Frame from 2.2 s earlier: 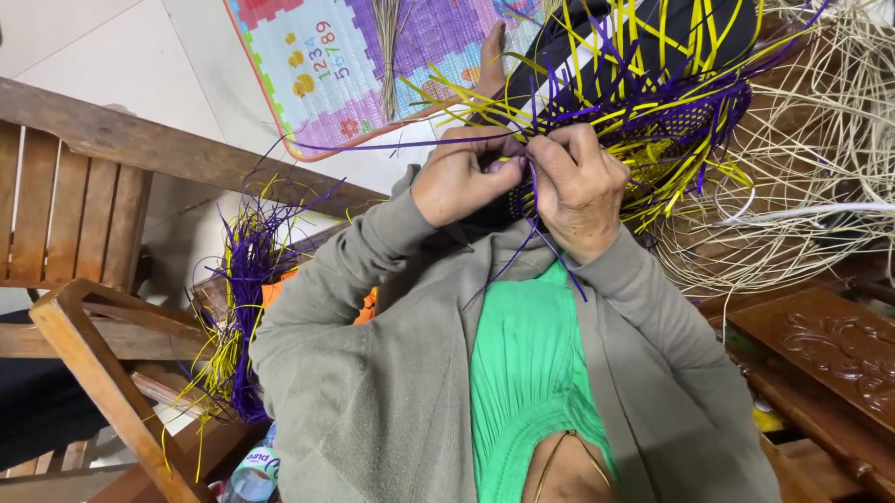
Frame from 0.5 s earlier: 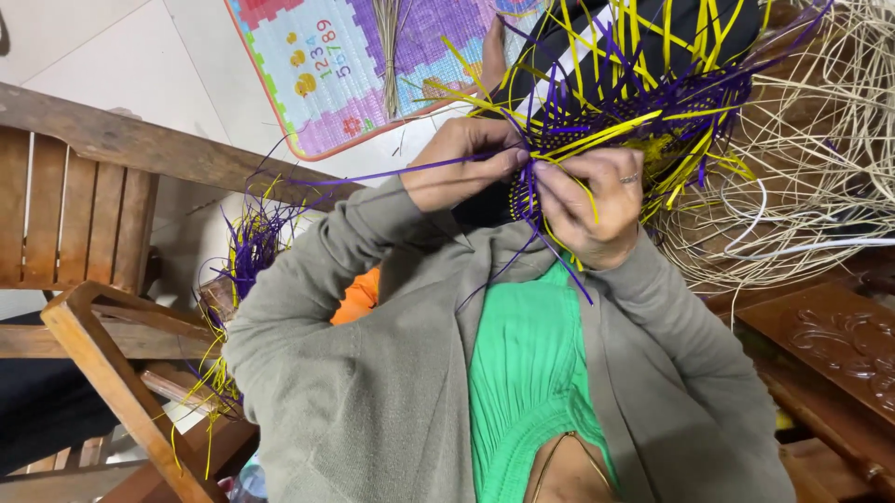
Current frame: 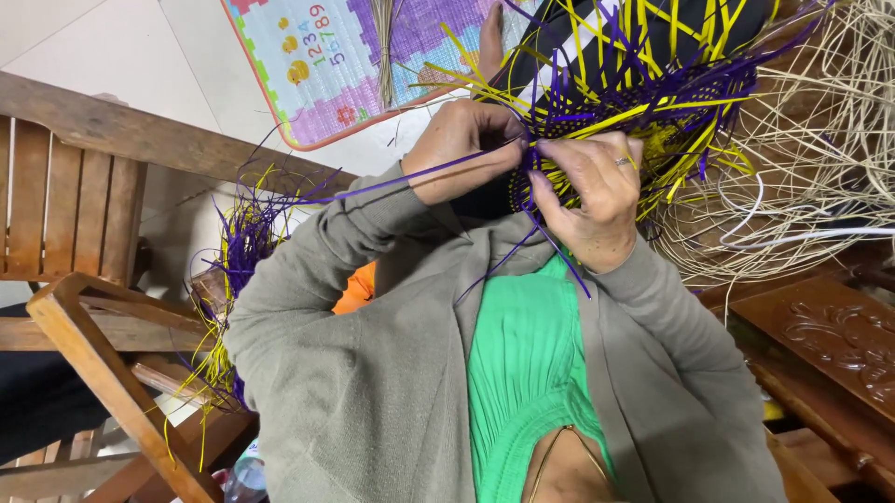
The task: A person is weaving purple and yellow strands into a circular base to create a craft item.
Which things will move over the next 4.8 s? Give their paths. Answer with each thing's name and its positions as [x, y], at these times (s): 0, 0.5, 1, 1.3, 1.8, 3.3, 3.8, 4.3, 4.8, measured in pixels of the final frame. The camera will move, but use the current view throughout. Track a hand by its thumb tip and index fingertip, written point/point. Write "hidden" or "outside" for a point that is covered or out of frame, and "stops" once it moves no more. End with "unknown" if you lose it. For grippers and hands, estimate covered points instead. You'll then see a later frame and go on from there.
left hand: [528, 142]/[516, 153] [514, 148]/[510, 159] [521, 144]/[515, 155] [520, 145]/[517, 153] [520, 148]/[515, 158] [527, 147]/[527, 146] [539, 151]/[527, 152] [537, 151]/[539, 140] [543, 159]/[530, 157]
right hand: [535, 168]/[540, 144] [524, 165]/[530, 151] [543, 136]/[550, 143] [553, 152]/[552, 146] [530, 163]/[540, 142] [542, 169]/[537, 156] [543, 132]/[547, 130] [550, 142]/[551, 135] [553, 128]/[543, 133]

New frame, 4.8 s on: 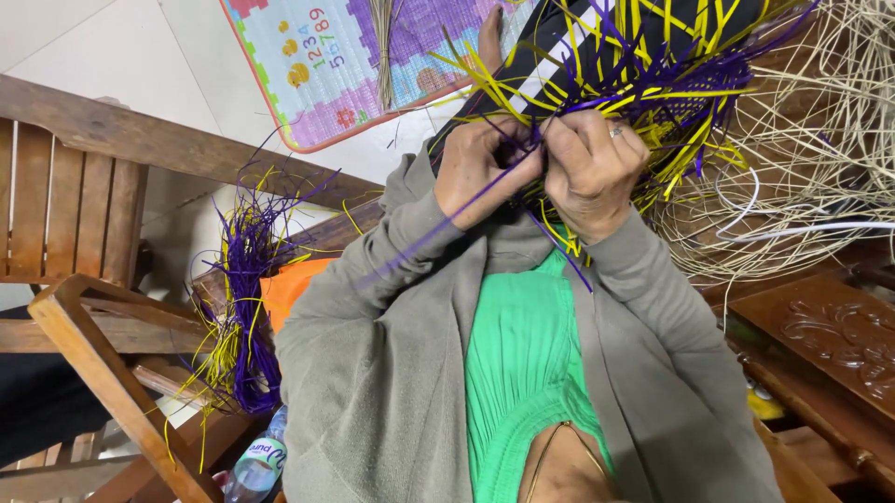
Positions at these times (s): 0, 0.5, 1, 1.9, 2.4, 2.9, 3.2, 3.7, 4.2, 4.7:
left hand: [542, 154]/[529, 153] [540, 139]/[531, 140] [538, 139]/[532, 133] [522, 140]/[511, 137] [515, 137]/[512, 142] [521, 144]/[513, 152] [519, 138]/[515, 144] [522, 136]/[515, 139] [527, 130]/[501, 147] [531, 135]/[520, 146]
right hand: [552, 123]/[542, 128] [543, 185]/[541, 177] [558, 143]/[548, 131] [517, 167]/[549, 155] [520, 167]/[543, 143] [528, 133]/[525, 129] [537, 120]/[529, 122] [521, 167]/[522, 160] [527, 161]/[529, 143] [533, 167]/[533, 147]

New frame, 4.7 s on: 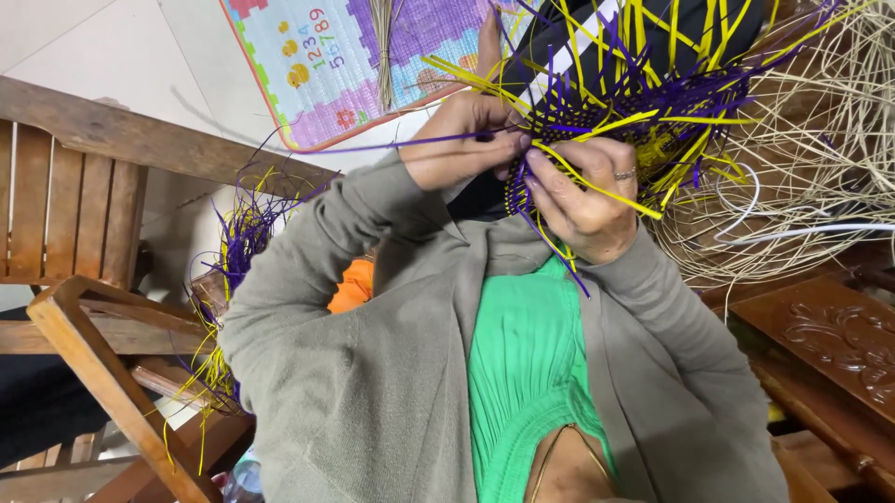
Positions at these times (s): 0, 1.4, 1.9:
left hand: [530, 141]/[519, 151] [516, 141]/[494, 149] [516, 139]/[490, 148]

